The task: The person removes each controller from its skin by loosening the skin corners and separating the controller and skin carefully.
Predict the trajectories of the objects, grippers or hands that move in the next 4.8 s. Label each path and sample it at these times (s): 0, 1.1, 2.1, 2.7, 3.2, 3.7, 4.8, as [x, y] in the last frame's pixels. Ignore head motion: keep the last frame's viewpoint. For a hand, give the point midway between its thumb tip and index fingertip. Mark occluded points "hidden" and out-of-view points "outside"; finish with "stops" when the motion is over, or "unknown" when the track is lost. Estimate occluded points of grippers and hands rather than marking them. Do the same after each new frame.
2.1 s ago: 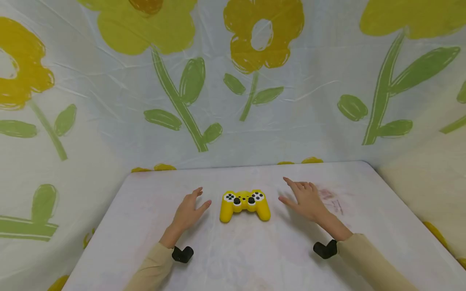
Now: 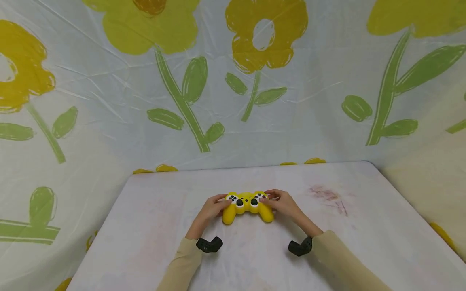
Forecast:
white game controller: [248, 202] [247, 203] [247, 204] [247, 207] [248, 210] [249, 214] [253, 207]
yellow silicone controller skin: [248, 205] [247, 205] [248, 206] [248, 208] [248, 210] [249, 215] [253, 208]
left hand: [237, 198] [237, 199] [237, 202] [237, 205] [237, 209] [239, 214] [242, 203]
right hand: [270, 197] [270, 198] [272, 200] [272, 203] [274, 208] [275, 210] [280, 201]

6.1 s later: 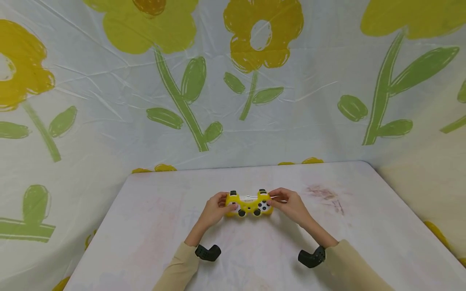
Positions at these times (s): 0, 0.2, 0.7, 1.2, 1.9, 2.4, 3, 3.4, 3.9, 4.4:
right hand: [276, 200] [276, 199] [274, 196] [266, 200] [261, 203] stops

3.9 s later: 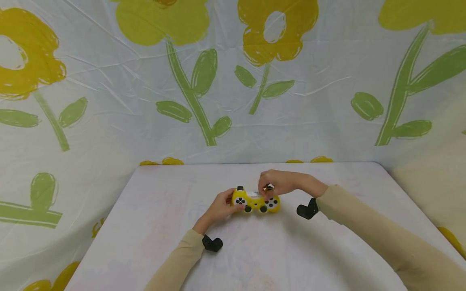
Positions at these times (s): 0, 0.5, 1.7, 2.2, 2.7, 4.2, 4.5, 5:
right hand: [272, 200] [272, 199] [273, 200] [273, 199] [280, 200] [280, 190] [283, 193] [285, 196]

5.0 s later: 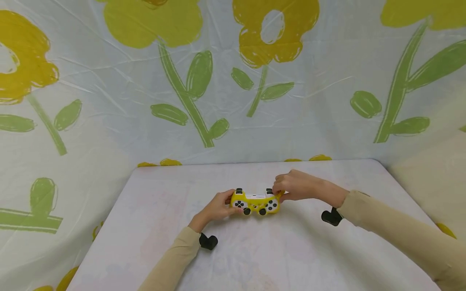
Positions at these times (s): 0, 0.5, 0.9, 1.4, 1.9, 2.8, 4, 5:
right hand: [285, 202] [288, 205] [290, 209] [291, 211] [289, 216] [287, 211] [285, 202] [280, 198]

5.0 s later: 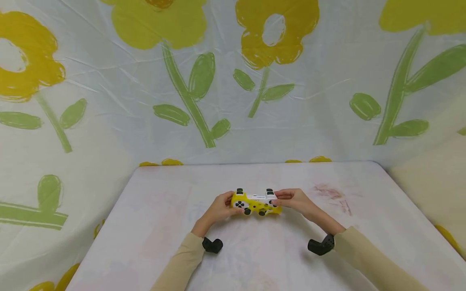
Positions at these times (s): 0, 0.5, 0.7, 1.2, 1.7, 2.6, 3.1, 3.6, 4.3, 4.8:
left hand: [251, 204] [249, 204] [247, 199] [250, 189] [251, 192] [260, 202] [260, 202] [258, 202] [258, 208] [257, 207]

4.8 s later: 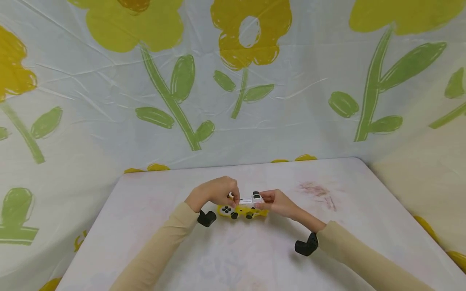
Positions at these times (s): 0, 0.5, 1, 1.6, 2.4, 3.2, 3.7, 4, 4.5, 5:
left hand: [242, 207] [243, 203] [244, 209] [246, 209] [235, 208] [232, 204] [227, 201] [227, 202] [226, 204] [226, 207]

